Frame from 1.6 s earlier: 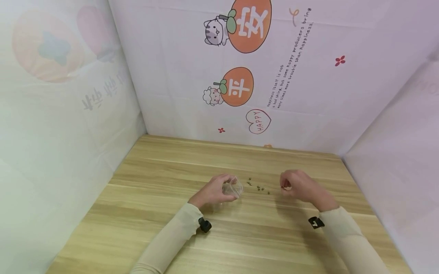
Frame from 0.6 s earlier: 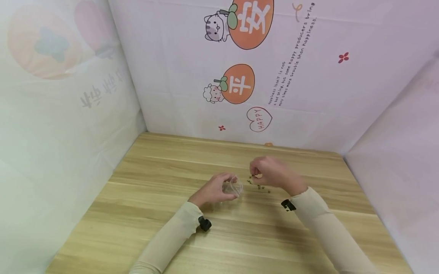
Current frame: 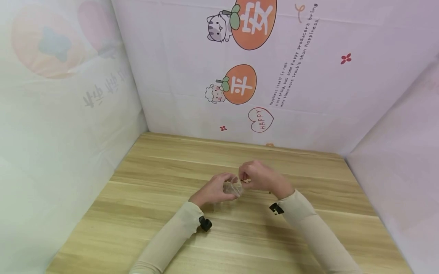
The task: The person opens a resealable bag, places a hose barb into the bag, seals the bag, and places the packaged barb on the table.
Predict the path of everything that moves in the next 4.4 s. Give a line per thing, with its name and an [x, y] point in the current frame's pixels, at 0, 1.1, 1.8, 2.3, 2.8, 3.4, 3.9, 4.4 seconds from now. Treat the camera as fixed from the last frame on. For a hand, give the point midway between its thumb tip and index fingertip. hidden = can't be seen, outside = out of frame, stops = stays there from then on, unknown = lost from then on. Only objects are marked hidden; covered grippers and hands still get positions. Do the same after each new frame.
right hand: [247, 182] [272, 186] [276, 192] stops

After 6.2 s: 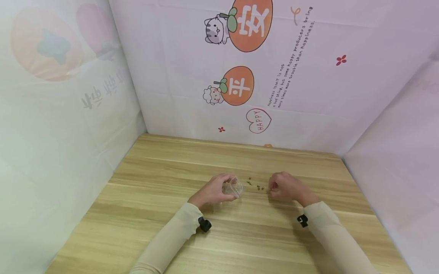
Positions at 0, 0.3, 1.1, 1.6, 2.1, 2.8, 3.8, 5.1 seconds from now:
small dark metal piece: [270, 190] [269, 189] [248, 184] [239, 182] [237, 183] hidden hidden hidden
right hand: [276, 191] [274, 190] [257, 186] [246, 184] [240, 186] [250, 181] [265, 187] [266, 190]

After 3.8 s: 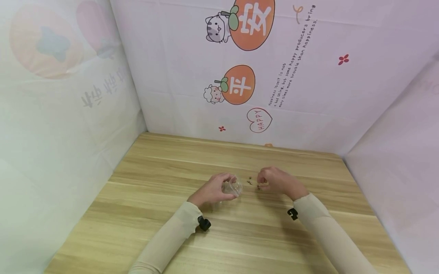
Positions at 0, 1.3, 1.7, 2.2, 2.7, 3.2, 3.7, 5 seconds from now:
small dark metal piece: [263, 188] [263, 188] [262, 188] [262, 187] [263, 188] [261, 186] [257, 182] [238, 183]
right hand: [265, 187] [267, 190] [266, 189] [268, 190] [269, 189] [268, 186] [263, 183] [242, 186]

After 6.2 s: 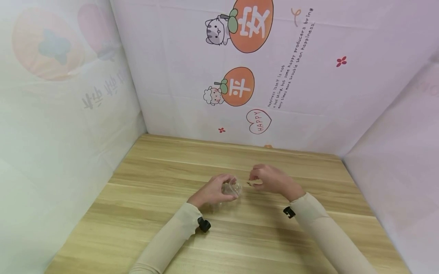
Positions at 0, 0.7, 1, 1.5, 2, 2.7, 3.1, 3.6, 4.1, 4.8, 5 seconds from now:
small dark metal piece: [249, 179] [249, 179] [249, 179] [249, 179] [249, 179] [250, 179] [252, 178] [252, 177] [248, 178] [241, 180] [238, 181]
right hand: [256, 184] [259, 182] [258, 181] [254, 181] [254, 181] [255, 181] [258, 179] [258, 178] [254, 180] [246, 183] [243, 184]

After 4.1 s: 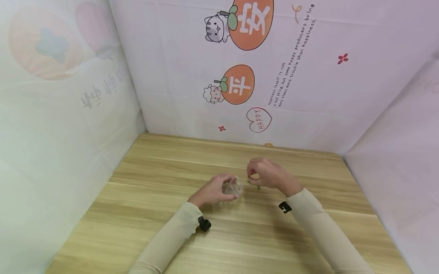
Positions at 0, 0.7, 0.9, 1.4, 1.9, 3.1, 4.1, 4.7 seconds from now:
small dark metal piece: [248, 177] [241, 179] [238, 180] hidden hidden hidden hidden hidden
right hand: [254, 179] [246, 182] [244, 183] [244, 180] [257, 179] [263, 192] [265, 192] [266, 190]

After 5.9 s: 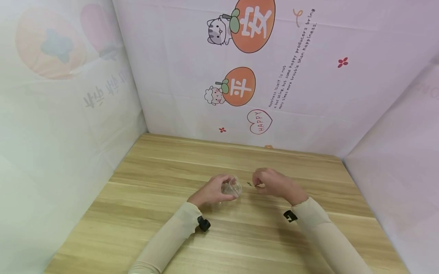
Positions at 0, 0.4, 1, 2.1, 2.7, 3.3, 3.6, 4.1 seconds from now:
small dark metal piece: [255, 186] [248, 184] [238, 183] hidden hidden hidden hidden hidden
right hand: [261, 187] [254, 185] [242, 184] [255, 181] [264, 186] stops

